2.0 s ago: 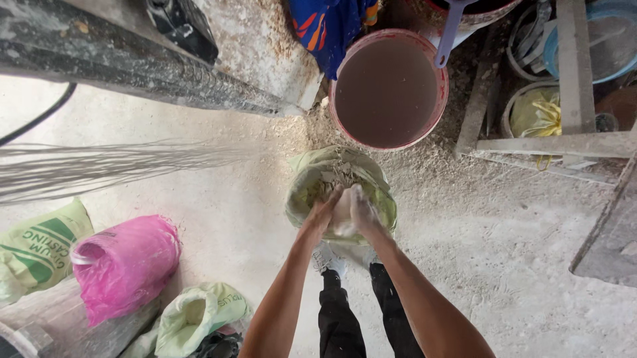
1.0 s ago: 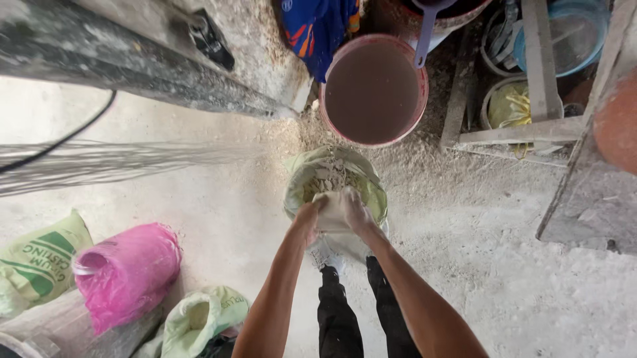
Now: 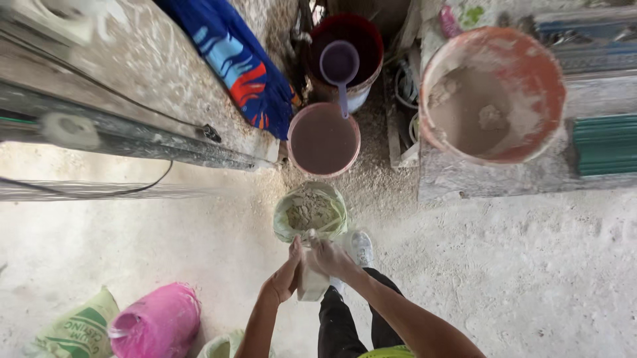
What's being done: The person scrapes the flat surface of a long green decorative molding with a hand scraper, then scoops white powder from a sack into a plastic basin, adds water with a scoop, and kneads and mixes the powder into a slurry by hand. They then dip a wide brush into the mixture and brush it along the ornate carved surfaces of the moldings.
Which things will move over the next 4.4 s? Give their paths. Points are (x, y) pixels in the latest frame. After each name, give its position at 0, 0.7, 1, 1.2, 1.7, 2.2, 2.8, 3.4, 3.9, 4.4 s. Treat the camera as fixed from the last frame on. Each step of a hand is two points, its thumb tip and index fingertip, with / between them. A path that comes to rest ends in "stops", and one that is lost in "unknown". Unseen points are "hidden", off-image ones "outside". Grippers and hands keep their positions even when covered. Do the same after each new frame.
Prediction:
small whitish plastic scoop container: (313, 275) (305, 256) (335, 249) (333, 261) (436, 192) (405, 199) (295, 282) (397, 224) (345, 254) (330, 266)
left hand: (297, 251)/(295, 244) (282, 247)/(306, 232) (303, 235)/(318, 220) (329, 249)/(320, 239) (301, 243)/(308, 239) (328, 244)/(325, 236) (322, 269)/(305, 241) (359, 228)/(368, 230) (350, 257)/(320, 234) (338, 263)/(305, 248)
right hand: (310, 240)/(308, 243) (331, 253)/(324, 219) (350, 247)/(350, 230) (339, 236)/(337, 237) (439, 196)/(425, 194) (425, 198)/(410, 200) (381, 227)/(395, 198) (398, 245)/(411, 214) (446, 186)/(450, 175) (343, 268)/(347, 232)

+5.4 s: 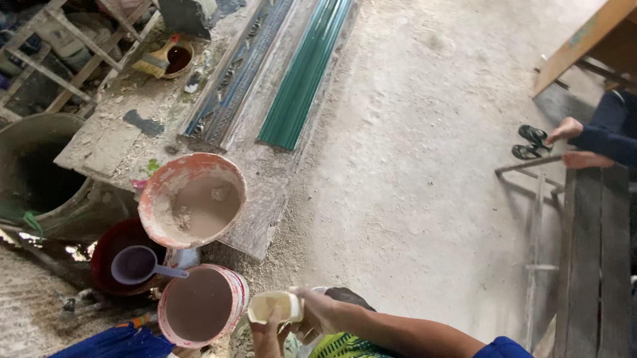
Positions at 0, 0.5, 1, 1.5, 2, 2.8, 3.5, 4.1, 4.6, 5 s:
small whitish plastic scoop container: (275, 307) (255, 320) (251, 238) (221, 226) (221, 226) hidden hidden hidden hidden hidden
left hand: (276, 310)/(261, 298) (255, 313)/(239, 301) (240, 316)/(223, 326) (237, 339)/(238, 343) outside outside outside outside outside outside
right hand: (292, 290)/(283, 316) (267, 310)/(263, 312) (263, 233)/(260, 231) (252, 261)/(245, 239) (228, 315)/(221, 308) outside outside outside outside outside

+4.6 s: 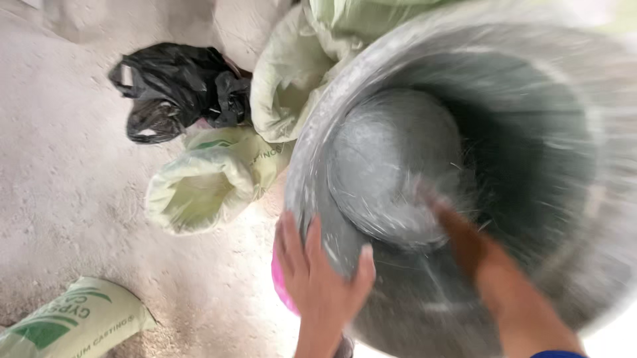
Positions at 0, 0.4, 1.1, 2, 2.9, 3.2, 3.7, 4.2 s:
bunch of white fiber strands: (423, 199) (448, 150) (449, 190) (486, 190) (528, 228) (530, 194) (533, 172) (537, 172)
left hand: (362, 247)/(312, 220) (363, 230)/(318, 200) (357, 227)/(312, 195) (355, 224)/(307, 191) (363, 223)/(316, 191) (363, 223)/(317, 190) (366, 216)/(320, 184) (356, 249)/(285, 206)
right hand: (390, 185)/(409, 176) (456, 149)/(498, 113) (441, 197)/(492, 135) (482, 225)/(519, 165) (519, 230)/(586, 182) (537, 235)/(606, 202) (569, 217)/outside (553, 187)/(616, 143)

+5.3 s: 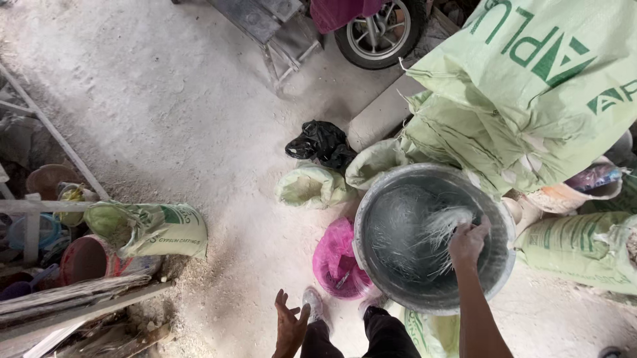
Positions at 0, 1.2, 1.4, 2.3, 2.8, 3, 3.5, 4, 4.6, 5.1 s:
bunch of white fiber strands: (448, 227) (423, 229) (423, 229) hidden hidden hidden hidden hidden hidden hidden
left hand: (309, 303)/(279, 287) (228, 335)/(208, 321) (188, 331)/(166, 321) (138, 234)/(145, 240) (68, 209)/(73, 213) (33, 204)/(46, 205) outside/(1, 205) outside outside outside
right hand: (448, 219)/(467, 212) (470, 230)/(480, 238) (478, 229)/(490, 236) (206, 152)/(210, 143) (86, 136)/(103, 137) (67, 137)/(78, 140) outside outside outside outside

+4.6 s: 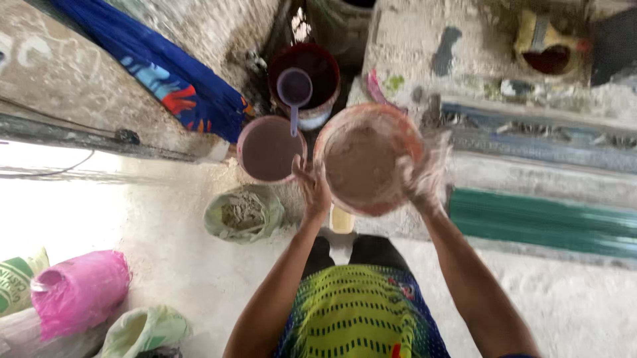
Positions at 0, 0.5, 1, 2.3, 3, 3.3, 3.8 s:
small whitish plastic scoop container: (341, 220) (341, 220) (341, 220) (341, 220) (341, 220) (330, 211) (302, 226)
left hand: (319, 162)/(296, 156) (322, 162)/(295, 159) (315, 153)/(286, 154) (323, 151)/(294, 148) (333, 193)/(313, 186) (322, 214)/(321, 217) (294, 231)/(301, 227)
right hand: (412, 153)/(438, 130) (418, 144)/(435, 126) (399, 145)/(415, 121) (407, 128)/(421, 106) (417, 119)/(423, 110) (428, 106)/(432, 96) (413, 119)/(424, 101)

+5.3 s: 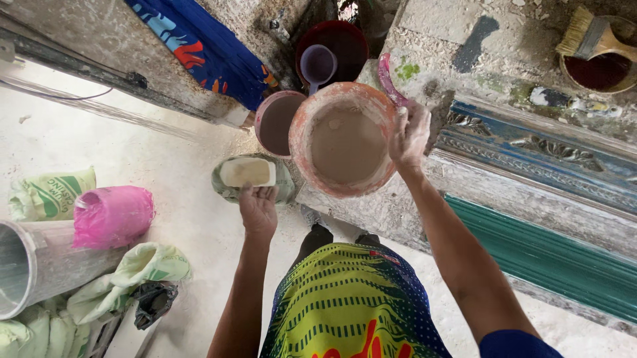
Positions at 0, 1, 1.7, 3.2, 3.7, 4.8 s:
small whitish plastic scoop container: (248, 173) (259, 139) (251, 180) (354, 216) stops
orange plastic mixing basin: (344, 140) (343, 144) (339, 145) (313, 159) stops
wide paintbrush with red-tipped handle: (594, 39) (594, 39) (594, 39) (594, 39) (592, 47) outside
plaster-stained hand scraper: (564, 100) (564, 100) (564, 100) (505, 59) (503, 51) (503, 51)
left hand: (244, 182)/(255, 174) (260, 151)/(247, 145) (248, 195)/(240, 185) (347, 256)/(332, 254) (337, 270)/(319, 273) (340, 263)/(323, 260)
right hand: (403, 108)/(409, 104) (401, 130)/(415, 117) (410, 130)/(418, 123) (516, 98)/(519, 95) (604, 47)/(588, 64) outside

